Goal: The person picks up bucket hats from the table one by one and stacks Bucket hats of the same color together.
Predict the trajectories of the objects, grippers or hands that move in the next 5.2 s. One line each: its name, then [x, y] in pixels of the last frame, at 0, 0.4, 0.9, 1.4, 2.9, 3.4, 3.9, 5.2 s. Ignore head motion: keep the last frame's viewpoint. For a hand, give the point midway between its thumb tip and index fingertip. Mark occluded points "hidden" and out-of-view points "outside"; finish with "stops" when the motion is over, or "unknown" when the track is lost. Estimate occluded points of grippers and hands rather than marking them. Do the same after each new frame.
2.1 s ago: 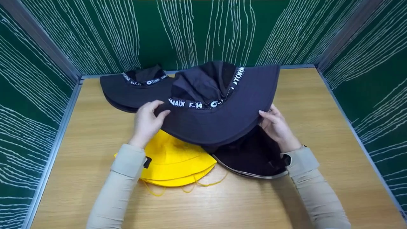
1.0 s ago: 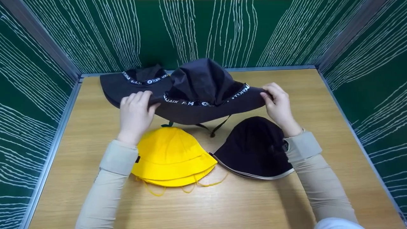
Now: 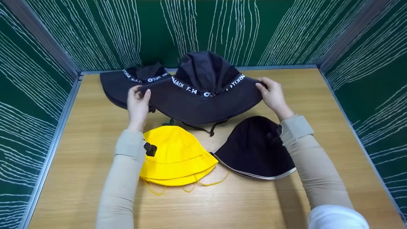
dark gray bucket hat with lettered band: [205, 90] [205, 92] [209, 99] [208, 106] stops
left hand: [155, 87] [162, 92] [166, 90] [169, 90] [152, 103] [143, 108] [127, 103] unknown
right hand: [264, 81] [262, 81] [266, 89] [264, 90] [249, 111] [243, 128] [241, 134] [242, 136]

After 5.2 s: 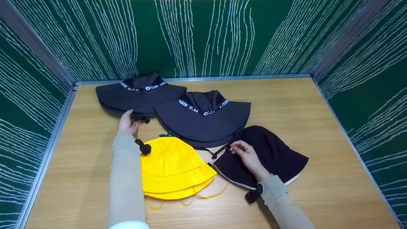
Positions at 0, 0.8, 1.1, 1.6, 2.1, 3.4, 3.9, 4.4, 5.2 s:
dark gray bucket hat with lettered band: hidden [130, 96] [113, 95] [140, 84] [184, 105] [208, 128] [209, 137] [202, 125] [202, 108]
right hand: [240, 145] [240, 146] [240, 145] [241, 136] [229, 116] [256, 123] [258, 126] [264, 115] [266, 104]

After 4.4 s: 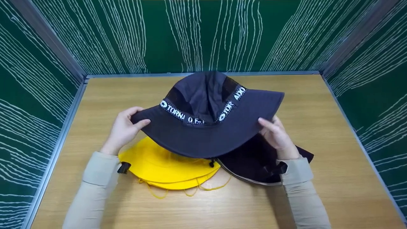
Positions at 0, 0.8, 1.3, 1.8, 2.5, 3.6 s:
dark gray bucket hat with lettered band: [207, 118] [207, 101] [211, 97] [208, 104] [208, 109] hidden
left hand: [158, 117] [160, 99] [167, 86] [166, 90] [167, 96] unknown
right hand: [269, 110] [272, 99] [272, 93] [264, 97] [261, 103] unknown

